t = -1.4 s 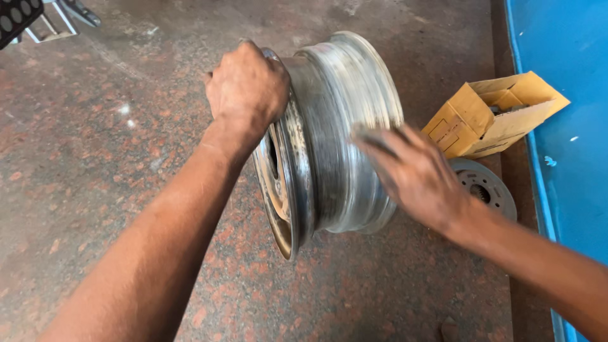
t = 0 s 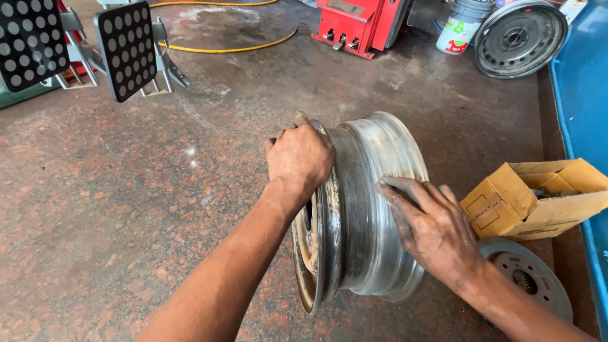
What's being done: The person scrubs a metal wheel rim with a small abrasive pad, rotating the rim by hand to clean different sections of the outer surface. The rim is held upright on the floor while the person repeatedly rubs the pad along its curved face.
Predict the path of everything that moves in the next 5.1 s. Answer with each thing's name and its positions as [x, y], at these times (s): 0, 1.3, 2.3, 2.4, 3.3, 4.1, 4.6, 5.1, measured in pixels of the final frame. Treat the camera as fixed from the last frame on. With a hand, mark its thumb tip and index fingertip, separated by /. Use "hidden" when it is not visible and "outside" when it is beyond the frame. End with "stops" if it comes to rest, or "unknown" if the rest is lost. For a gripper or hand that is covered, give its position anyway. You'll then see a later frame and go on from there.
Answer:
silver metal wheel rim: [357, 213] [361, 225] [359, 215] [363, 217] [358, 199] [355, 193] stops
small grey abrasive pad: [397, 190] [407, 210] [398, 195] [400, 192] [376, 147] [382, 161] [378, 153] [385, 162]
left hand: [317, 135]/[304, 138] [308, 209]/[279, 160] [284, 154]/[248, 100] [266, 147]/[228, 89] [331, 161]/[307, 116] [335, 163]/[309, 114] [333, 171]/[311, 121] [333, 172]/[312, 122]
right hand: [409, 224]/[388, 195] [410, 231]/[396, 202] [410, 223]/[386, 187] [416, 219]/[385, 181] [406, 187]/[371, 156] stops

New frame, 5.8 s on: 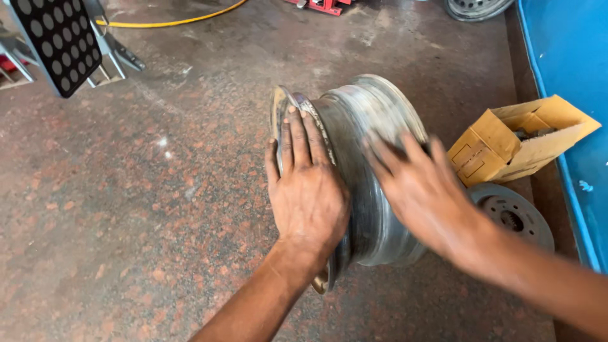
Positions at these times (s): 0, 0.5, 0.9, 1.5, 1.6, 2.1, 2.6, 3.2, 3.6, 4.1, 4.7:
silver metal wheel rim: [351, 179] [355, 185] [349, 174] [347, 184] [346, 190] [345, 178] [343, 184] [348, 176] [346, 178] [355, 187] [354, 178]
small grey abrasive pad: [384, 143] [386, 141] [385, 139] [363, 114] [351, 96] [382, 133] [394, 193] [387, 131] [354, 86] [410, 173] [400, 184]
left hand: [326, 169]/[300, 113] [318, 134]/[286, 99] [331, 132]/[280, 88] [325, 148]/[281, 98] [320, 154]/[280, 105] [318, 147]/[283, 104] [315, 132]/[283, 95] [309, 110]/[290, 103] [308, 119]/[287, 98] [320, 130]/[291, 88] [314, 103]/[298, 95]
right hand: [396, 171]/[363, 137] [390, 152]/[390, 139] [376, 149]/[393, 138] [350, 108]/[365, 91] [346, 110]/[359, 99] [360, 125]/[383, 116] [376, 175]/[396, 170] [375, 154]/[396, 142] [348, 102]/[362, 91] [412, 205]/[390, 179] [383, 201]/[386, 163]

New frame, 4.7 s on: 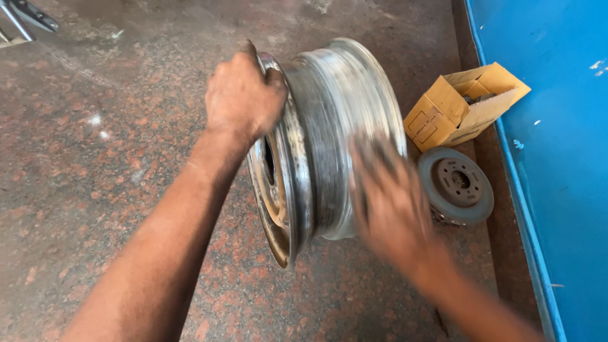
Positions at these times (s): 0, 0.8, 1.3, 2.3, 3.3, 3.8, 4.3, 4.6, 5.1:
silver metal wheel rim: [323, 148] [319, 147] [324, 150] [323, 159] [334, 132] [326, 122] [326, 126] [325, 136] [327, 143]
small grey abrasive pad: [371, 148] [352, 130] [332, 75] [360, 127] [365, 183] [370, 130] [353, 61] [347, 65] [342, 60]
left hand: [272, 69]/[253, 62] [279, 76]/[244, 44] [277, 71]/[262, 62] [284, 107]/[251, 71] [294, 90]/[273, 71] [302, 101]/[254, 59] [294, 99]/[249, 64] [298, 113]/[251, 76] [299, 112]/[255, 75]
right hand: [355, 167]/[354, 128] [346, 156]/[338, 121] [341, 120]/[332, 87] [346, 152]/[339, 122] [353, 205]/[358, 178] [357, 131]/[364, 126] [338, 73]/[363, 73] [334, 78]/[354, 74] [329, 79]/[352, 58]

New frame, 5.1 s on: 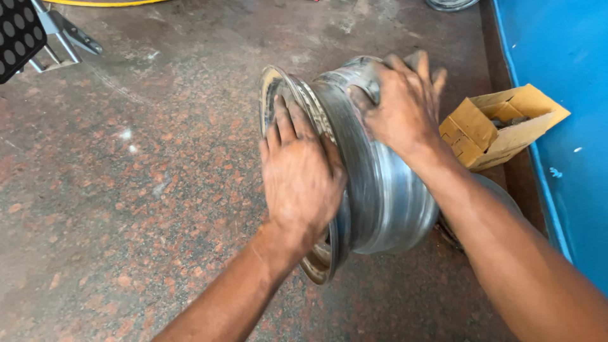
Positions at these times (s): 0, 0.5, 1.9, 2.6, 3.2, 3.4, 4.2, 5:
silver metal wheel rim: [351, 165] [346, 159] [354, 184] [360, 175] [360, 178] [357, 177] [371, 178] [361, 181]
small grey abrasive pad: [369, 82] [383, 117] [396, 153] [401, 156] [395, 145] [382, 104] [404, 152] [393, 176]
left hand: [325, 134]/[283, 96] [327, 152]/[289, 110] [329, 148]/[298, 105] [330, 143]/[295, 107] [333, 181]/[298, 136] [334, 188]/[299, 141] [317, 144]/[286, 84] [319, 143]/[281, 80]
right hand: [355, 100]/[379, 79] [364, 119]/[382, 103] [422, 173]/[376, 153] [416, 177]/[377, 150] [407, 174]/[374, 139] [408, 158]/[374, 125] [405, 167]/[407, 156] [377, 167]/[385, 160]

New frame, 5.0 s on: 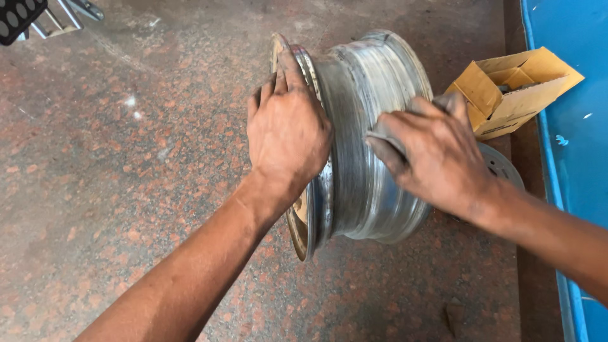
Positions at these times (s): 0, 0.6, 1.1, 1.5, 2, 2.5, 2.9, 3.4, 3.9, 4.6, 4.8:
small grey abrasive pad: [384, 137] [398, 112] [394, 89] [377, 87] [380, 78] [380, 87] [386, 101] [385, 113] [385, 97] [386, 94] [382, 110]
right hand: [369, 128]/[377, 121] [388, 110]/[396, 97] [379, 106]/[384, 103] [373, 100]/[381, 97] [376, 107]/[378, 92] [379, 101]/[374, 75] [382, 109]/[374, 84] [380, 108]/[381, 94] [380, 100]/[379, 93] [378, 105]/[378, 103] [380, 108]/[384, 106]

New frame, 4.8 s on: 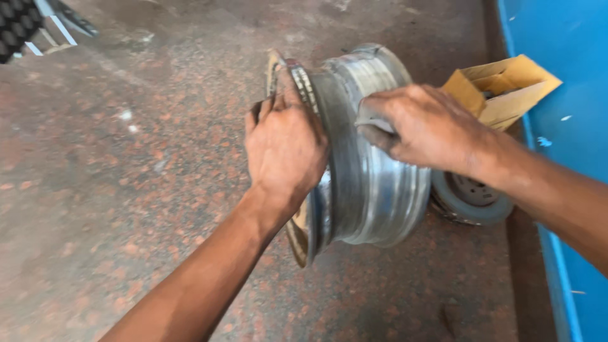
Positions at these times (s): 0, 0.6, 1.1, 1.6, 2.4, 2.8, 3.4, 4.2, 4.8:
silver metal wheel rim: [348, 152] [350, 144] [343, 145] [347, 143] [338, 144] [346, 144] stops
small grey abrasive pad: [374, 120] [385, 149] [380, 149] [392, 182] [386, 129] [391, 166] [392, 176] stops
left hand: [310, 111]/[272, 58] [309, 108]/[272, 53] [308, 91]/[282, 54] [307, 83]/[275, 45] [306, 86]/[278, 43] [304, 79]/[277, 36] [299, 72]/[282, 43] [298, 74]/[286, 56] [299, 77]/[279, 40]
right hand: [372, 119]/[376, 116] [369, 141]/[367, 137] [373, 137]/[375, 146] [389, 187]/[383, 181] [402, 154]/[374, 150] [390, 163]/[369, 164] [390, 180]/[375, 181] [390, 171]/[369, 166] [383, 169]/[364, 163]

